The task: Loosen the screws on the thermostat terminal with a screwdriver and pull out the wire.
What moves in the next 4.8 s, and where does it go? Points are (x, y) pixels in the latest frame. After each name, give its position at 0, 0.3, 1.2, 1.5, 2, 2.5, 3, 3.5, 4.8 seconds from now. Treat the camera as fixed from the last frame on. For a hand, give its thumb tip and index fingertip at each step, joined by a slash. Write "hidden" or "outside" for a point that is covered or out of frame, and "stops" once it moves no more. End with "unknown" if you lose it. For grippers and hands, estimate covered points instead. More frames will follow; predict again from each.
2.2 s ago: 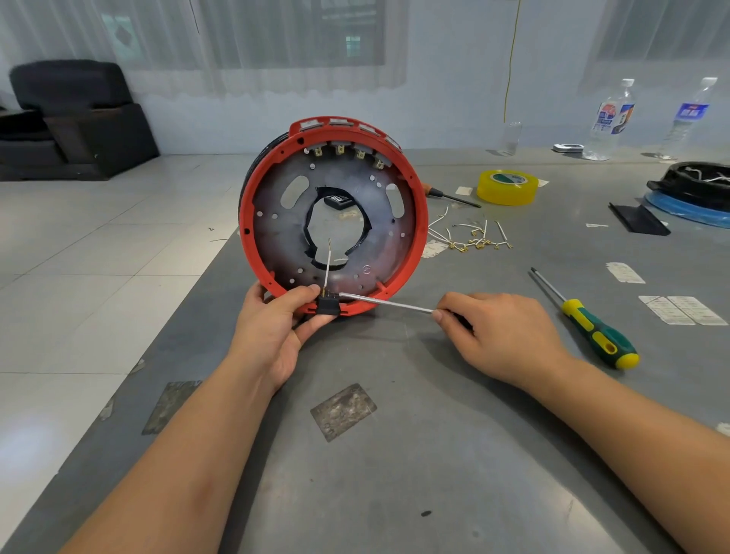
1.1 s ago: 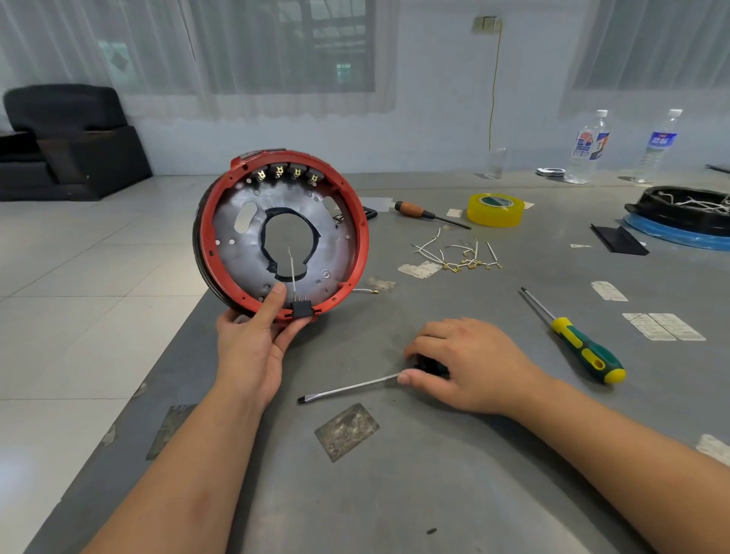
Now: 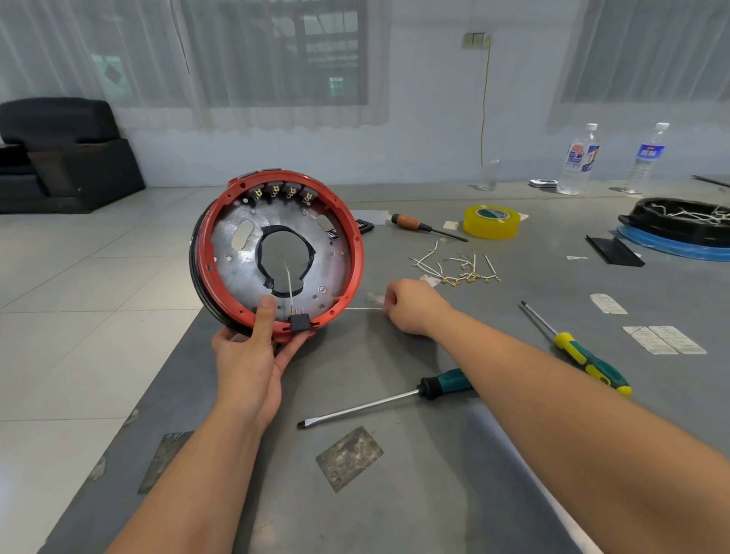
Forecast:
round red and black appliance base: (277, 254) (278, 255) (281, 254) (281, 254) (281, 254) (295, 250) (321, 256) (316, 258) (326, 258)
teal-handled flathead screwdriver: (408, 394) (408, 394) (408, 394) (408, 394) (408, 394) (408, 394) (408, 394) (408, 394) (418, 341)
short white wire: (365, 308) (395, 283) (386, 268) (385, 266) (382, 264) (385, 266) hidden hidden hidden
short white wire: (290, 288) (292, 287) (294, 286) (294, 285) (293, 284) (300, 285) (325, 294) (320, 291) (322, 305)
small black terminal clip: (300, 322) (302, 321) (303, 320) (303, 320) (303, 320) (310, 321) (332, 328) (327, 326) (325, 343)
left hand: (272, 297)/(273, 303) (270, 294)/(267, 303) (275, 293)/(273, 305) (276, 294)/(272, 305) (275, 295)/(268, 305) (282, 294)/(282, 300) (302, 310)/(293, 298) (300, 313)/(287, 303) (301, 325)/(269, 299)
right hand: (395, 302)/(392, 306) (424, 282)/(420, 287) (397, 276)/(392, 277) (403, 290)/(392, 289) (397, 290)/(386, 278) (357, 279)/(362, 276) (369, 297)/(377, 297) (404, 348)/(403, 349) (428, 340)/(432, 337)

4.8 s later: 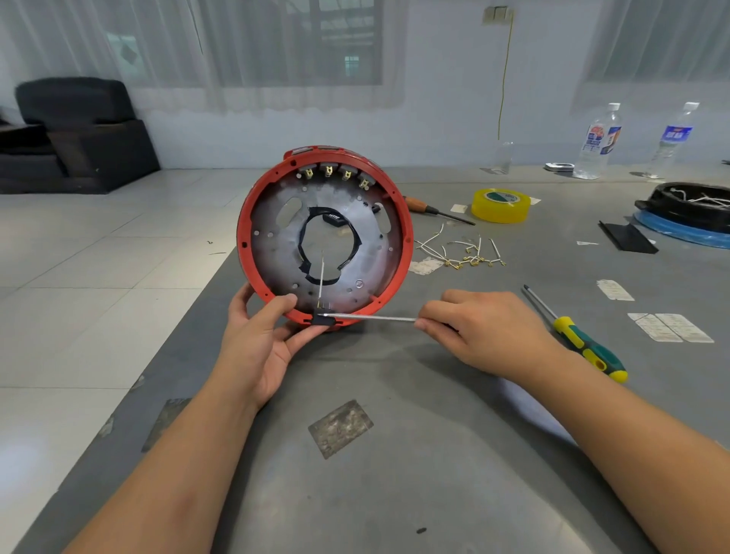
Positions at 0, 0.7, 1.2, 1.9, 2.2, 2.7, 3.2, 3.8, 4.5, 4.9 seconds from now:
teal-handled flathead screwdriver: (413, 320) (413, 302) (411, 294) (407, 303) (405, 315) (406, 312) (399, 287) (402, 276) (404, 290) (405, 284)
left hand: (299, 302)/(270, 276) (299, 298)/(271, 275) (298, 299)/(270, 275) (296, 301)/(271, 277) (297, 300)/(269, 277) (296, 299)/(275, 279) (300, 301)/(283, 278) (301, 301)/(287, 281) stops
right hand: (421, 318)/(428, 317) (421, 296)/(436, 300) (416, 288)/(432, 288) (413, 298)/(424, 299) (413, 313)/(429, 316) (413, 311)/(427, 312) (396, 279)/(407, 276) (404, 269)/(415, 266) (407, 284)/(411, 283) (410, 280)/(407, 272)

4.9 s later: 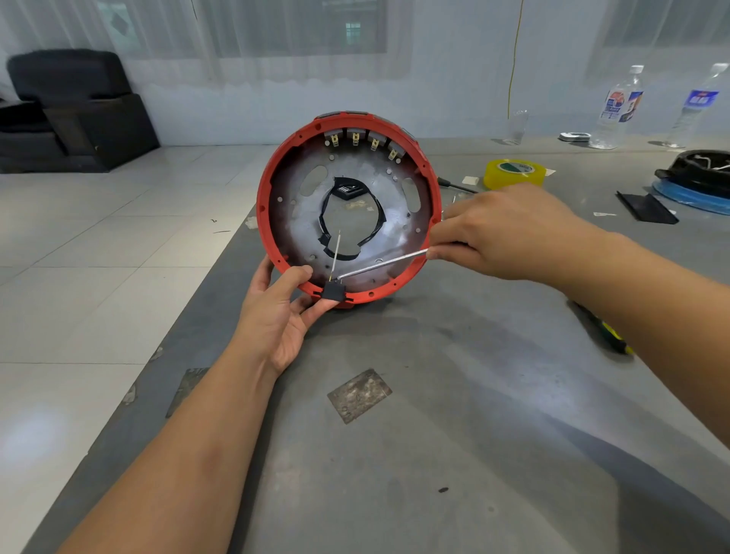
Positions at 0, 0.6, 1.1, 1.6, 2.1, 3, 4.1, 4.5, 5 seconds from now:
teal-handled flathead screwdriver: (424, 251) (419, 241) (423, 256) (426, 259) (421, 245) (425, 262) (414, 338) (405, 338) (415, 336)
short white wire: (335, 256) (336, 256) (333, 254) (336, 254) (335, 253) (339, 256) (346, 262) stops
left hand: (316, 271)/(301, 254) (315, 270)/(301, 252) (315, 271)/(298, 253) (315, 269)/(295, 254) (315, 266)/(298, 252) (313, 265)/(293, 250) (314, 264)/(287, 245) stops
right hand: (431, 247)/(425, 241) (423, 236)/(430, 231) (427, 253)/(426, 249) (432, 256)/(436, 255) (423, 240)/(429, 237) (429, 261)/(435, 260) (419, 335)/(432, 332) (409, 329)/(423, 320) (353, 253)/(346, 241)

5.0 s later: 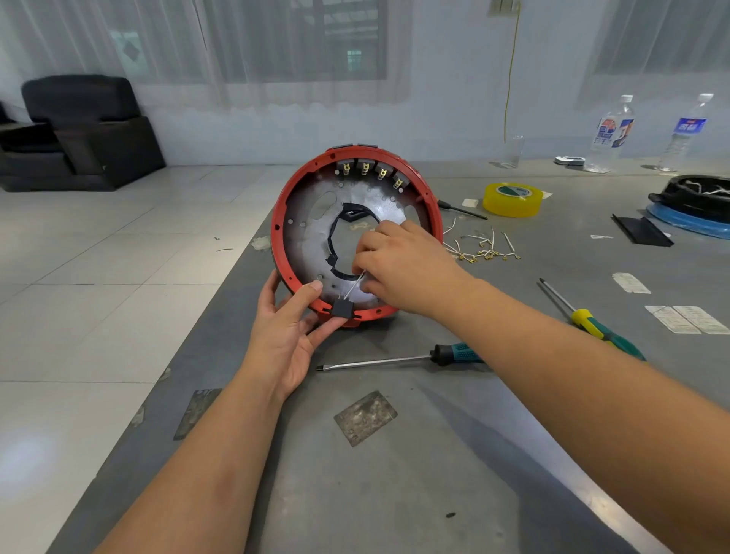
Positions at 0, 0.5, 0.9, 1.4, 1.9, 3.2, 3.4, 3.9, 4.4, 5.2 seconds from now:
round red and black appliance base: (356, 234) (358, 234) (357, 234) (335, 233) (326, 231) (326, 229) (326, 229) (327, 229) (327, 231) (338, 233)
teal-handled flathead screwdriver: (420, 358) (420, 358) (420, 358) (420, 358) (420, 358) (420, 358) (420, 358) (420, 358) (425, 357) (534, 268)
short white wire: (355, 286) (339, 282) (340, 253) (409, 273) hidden hidden hidden hidden hidden hidden
small black terminal clip: (342, 308) (343, 309) (344, 308) (333, 301) (330, 298) (329, 296) (329, 296) (330, 295) (331, 297) (345, 299)
left hand: (324, 286)/(295, 265) (326, 286)/(295, 265) (325, 284)/(294, 265) (311, 281)/(279, 267) (306, 280)/(275, 267) (306, 276)/(275, 263) (305, 275)/(276, 263) (304, 276)/(275, 263) (308, 277)/(275, 268) (323, 282)/(289, 273)
right hand: (359, 276)/(351, 264) (348, 266)/(349, 268) (356, 251)/(359, 255) (415, 276)/(409, 274) (437, 276)/(422, 266) (407, 273)/(416, 271) (398, 267)/(402, 258) (402, 272)/(402, 256) (413, 361)/(413, 332) (548, 272)/(541, 281)

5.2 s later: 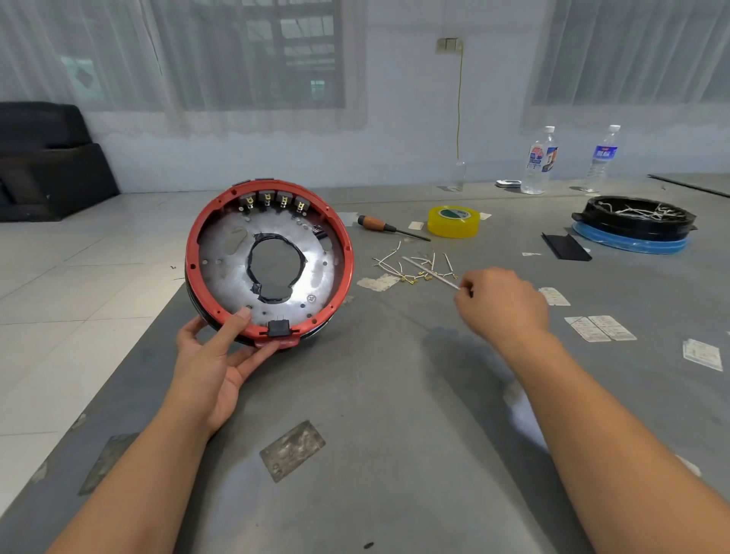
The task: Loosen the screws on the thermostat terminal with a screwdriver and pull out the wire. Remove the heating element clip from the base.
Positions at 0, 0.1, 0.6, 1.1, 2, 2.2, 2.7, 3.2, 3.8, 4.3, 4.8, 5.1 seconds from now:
round red and black appliance base: (269, 263) (278, 263) (282, 265) (285, 268) (323, 291) (331, 314) (335, 384) (354, 363) (354, 414) (338, 411) stops
teal-handled flathead screwdriver: (459, 288) (482, 286) (510, 310) (496, 306) (519, 325) stops
small black terminal clip: (278, 328) (283, 330) (295, 330) (301, 328) (307, 343) (286, 357) (256, 363) (277, 334) (294, 335) (319, 319) stops
left hand: (252, 313)/(221, 305) (256, 314)/(224, 303) (266, 317)/(232, 307) (271, 312)/(235, 309) (275, 310)/(264, 319) (265, 313)/(270, 333) (252, 299)/(287, 327) (300, 351)/(275, 318) (285, 347)/(301, 339) (307, 321)/(308, 320) (300, 322)/(308, 320) (301, 323)/(304, 324)
right hand: (473, 291)/(468, 300) (499, 290)/(492, 292) (518, 317)/(524, 317) (503, 297)/(515, 301) (317, 350)/(325, 314) (381, 288)/(380, 265) (402, 312)/(382, 300) (421, 307)/(404, 294) (395, 311)/(391, 316) (392, 328)/(384, 336) (340, 327)/(331, 296) (313, 329)/(316, 308)

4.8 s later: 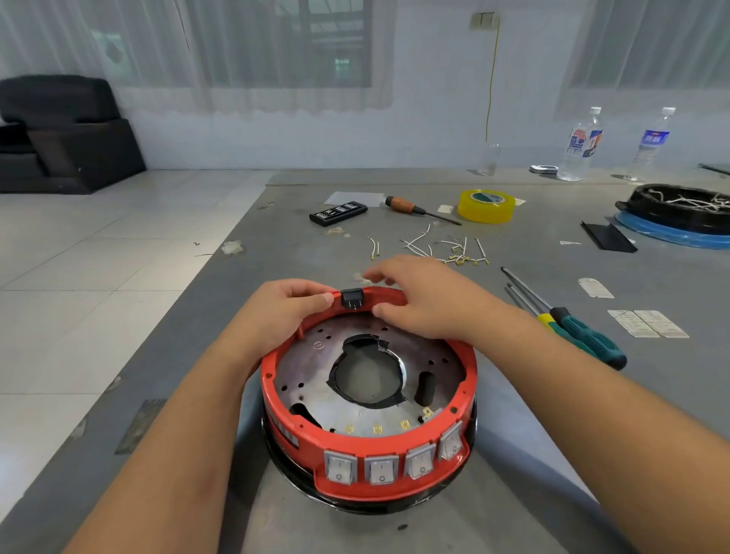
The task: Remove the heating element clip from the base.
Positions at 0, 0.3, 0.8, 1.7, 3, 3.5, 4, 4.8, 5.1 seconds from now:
small black terminal clip: (352, 298) (350, 300) (345, 300) (353, 296) hidden hidden (361, 279) (361, 269) (369, 266)
left hand: (332, 299)/(339, 298) (332, 300)/(335, 302) (331, 297)/(342, 294) (330, 295)/(343, 294) (347, 297)/(349, 293) (348, 297)/(350, 292) (356, 289)/(342, 283) (365, 281)/(352, 269) (364, 263)/(355, 268)
right hand: (374, 306)/(364, 274) (344, 307)/(348, 286) (344, 298)/(354, 287) (345, 321)/(354, 278) (376, 278)/(384, 299) (376, 276)/(383, 297) (375, 278)/(383, 298) (367, 286)/(360, 263) (353, 291)/(353, 250)

